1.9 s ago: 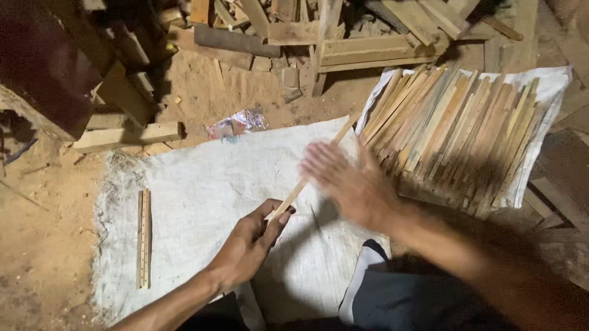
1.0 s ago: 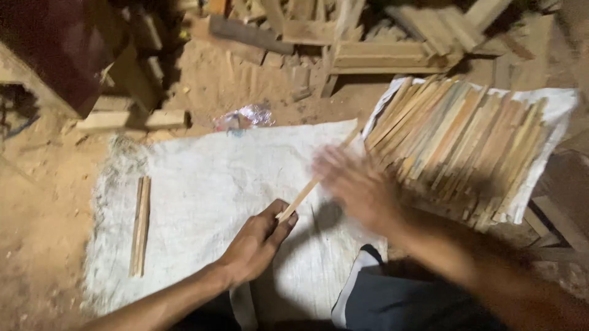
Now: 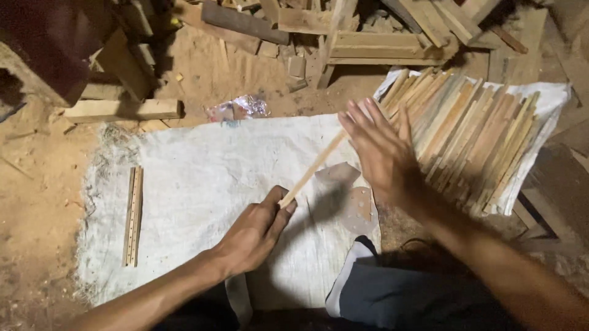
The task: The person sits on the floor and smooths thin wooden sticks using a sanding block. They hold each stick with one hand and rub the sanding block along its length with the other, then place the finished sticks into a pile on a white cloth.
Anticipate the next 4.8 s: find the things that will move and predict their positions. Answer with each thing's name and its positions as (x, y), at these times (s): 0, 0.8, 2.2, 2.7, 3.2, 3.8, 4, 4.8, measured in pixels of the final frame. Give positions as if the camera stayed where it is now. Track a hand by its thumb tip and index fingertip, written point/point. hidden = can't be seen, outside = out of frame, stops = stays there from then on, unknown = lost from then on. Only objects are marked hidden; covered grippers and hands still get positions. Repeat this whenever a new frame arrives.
small pinkish sandpaper piece: (359, 122) (314, 172) (326, 156) (316, 171) (351, 127) (334, 146) (306, 178) (308, 176)
right hand: (369, 138)/(343, 116) (320, 193)/(301, 171) (325, 174)/(309, 155) (327, 183)/(307, 172) (363, 152)/(341, 132) (345, 159)/(323, 146) (326, 191)/(295, 182) (318, 193)/(293, 184)

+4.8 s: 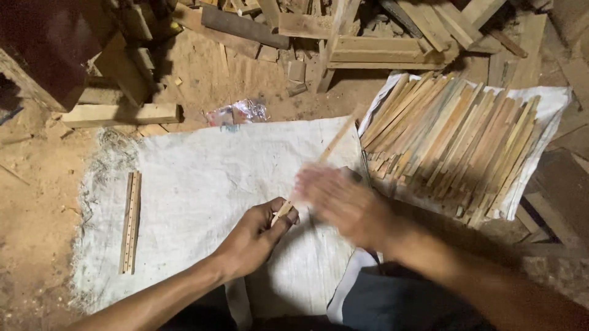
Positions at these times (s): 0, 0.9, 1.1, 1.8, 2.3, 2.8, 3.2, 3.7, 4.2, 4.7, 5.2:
small pinkish sandpaper piece: (309, 184) (341, 149) (328, 157) (309, 177) (346, 138) (315, 175) (302, 194) (333, 151) (368, 130) (315, 176) (320, 163)
left hand: (295, 214)/(290, 228) (293, 220)/(294, 232) (288, 220)/(293, 223) (287, 220)/(290, 229) (293, 220)/(300, 225) (297, 227)/(302, 225) (293, 222)/(300, 224) (292, 219)/(302, 217) (294, 224)/(300, 215) (293, 216)/(297, 200) (295, 225)/(298, 222)
right hand: (320, 200)/(295, 192) (345, 165)/(330, 148) (336, 172)/(319, 160) (337, 191)/(298, 185) (359, 151)/(337, 135) (326, 191)/(302, 178) (323, 207)/(288, 201) (334, 178)/(319, 160) (375, 151)/(364, 131) (328, 195)/(302, 178) (328, 177)/(306, 168)

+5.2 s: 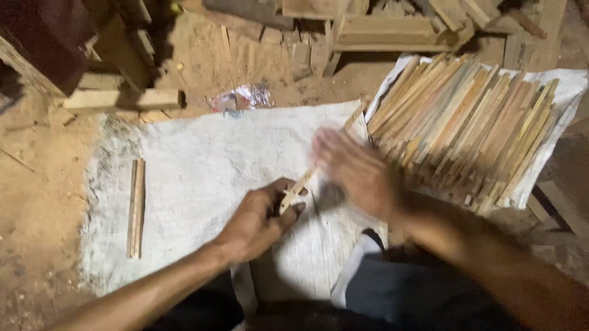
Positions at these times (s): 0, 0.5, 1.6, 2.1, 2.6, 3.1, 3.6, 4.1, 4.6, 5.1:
thin wooden stick with drilled holes: (321, 157) (332, 156) (336, 157) (330, 151) (337, 139) (312, 172) (330, 141) (333, 151) (335, 150) (340, 152)
small pinkish sandpaper piece: (326, 149) (367, 117) (373, 119) (316, 168) (340, 144) (337, 143) (335, 141) (337, 147) (337, 150) (369, 126)
left hand: (299, 212)/(302, 210) (298, 209)/(301, 213) (300, 208)/(296, 205) (295, 201)/(298, 202) (311, 205)/(313, 203) (298, 179)/(311, 158) (287, 183)/(283, 187) (296, 198)/(287, 204) (295, 202)/(282, 207) (298, 200)/(289, 216)
right hand: (334, 164)/(311, 154) (379, 140)/(359, 115) (390, 142)/(363, 117) (341, 185)/(302, 173) (362, 139)/(359, 118) (326, 185)/(329, 187) (353, 151)/(323, 142) (342, 156)/(324, 143) (344, 156)/(326, 150) (386, 144)/(356, 119)

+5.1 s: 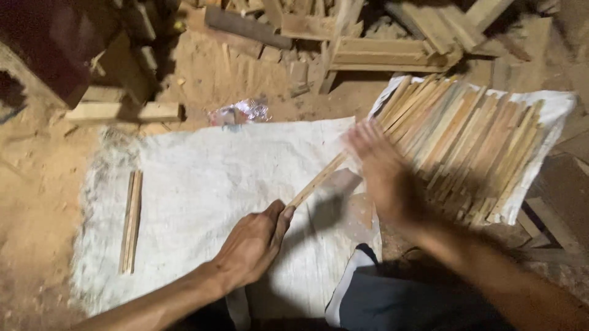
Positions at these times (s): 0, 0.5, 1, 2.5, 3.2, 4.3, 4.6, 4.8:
thin wooden stick with drilled holes: (331, 166) (328, 168) (329, 171) (330, 171) (325, 156) (157, 206) (155, 211) (151, 209)
small pinkish sandpaper piece: (359, 143) (312, 179) (369, 127) (364, 133) (366, 116) (153, 187) (147, 197) (142, 197)
left hand: (291, 213)/(282, 229) (294, 217)/(287, 216) (295, 215)/(292, 226) (291, 220)/(289, 232) (287, 199)/(295, 223) (152, 253)/(147, 248) (149, 249)/(147, 250) (148, 248)/(140, 248)
right hand: (375, 159)/(347, 136) (339, 193)/(301, 183) (382, 139)/(362, 121) (376, 151)/(354, 129) (386, 145)/(364, 109) (153, 179)/(158, 178) (146, 189)/(154, 195) (142, 189)/(155, 196)

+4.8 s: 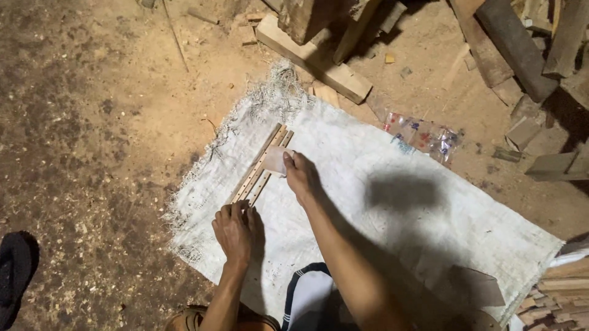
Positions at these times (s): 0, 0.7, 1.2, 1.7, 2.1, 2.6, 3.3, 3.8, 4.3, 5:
thin wooden stick with drilled holes: (271, 170) (266, 186) stops
small pinkish sandpaper piece: (277, 160) (515, 254) outside outside outside outside outside outside outside outside
left hand: (252, 212)/(245, 206) (464, 228)/(468, 219) outside outside outside outside outside outside outside outside
right hand: (284, 153)/(287, 165) (534, 260)/(515, 251) outside outside outside outside outside outside outside outside

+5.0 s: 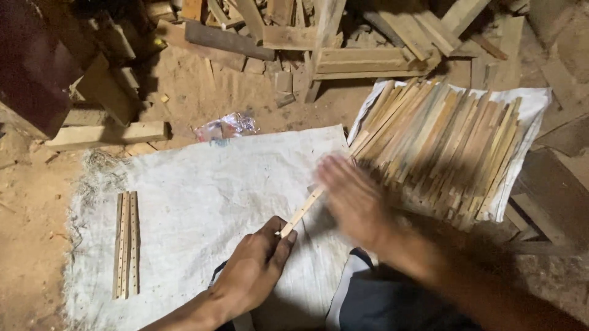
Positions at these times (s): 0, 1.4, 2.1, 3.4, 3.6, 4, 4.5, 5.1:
small pinkish sandpaper piece: (331, 173) (304, 201) (309, 196) (357, 148) (310, 196) (330, 167) (339, 163) (339, 157)
right hand: (343, 189)/(324, 168) (326, 207)/(299, 194) (324, 208)/(303, 194) (351, 172)/(333, 151) (320, 208)/(299, 194) (345, 183)/(318, 173) (347, 186)/(327, 165) (339, 182)/(321, 167)

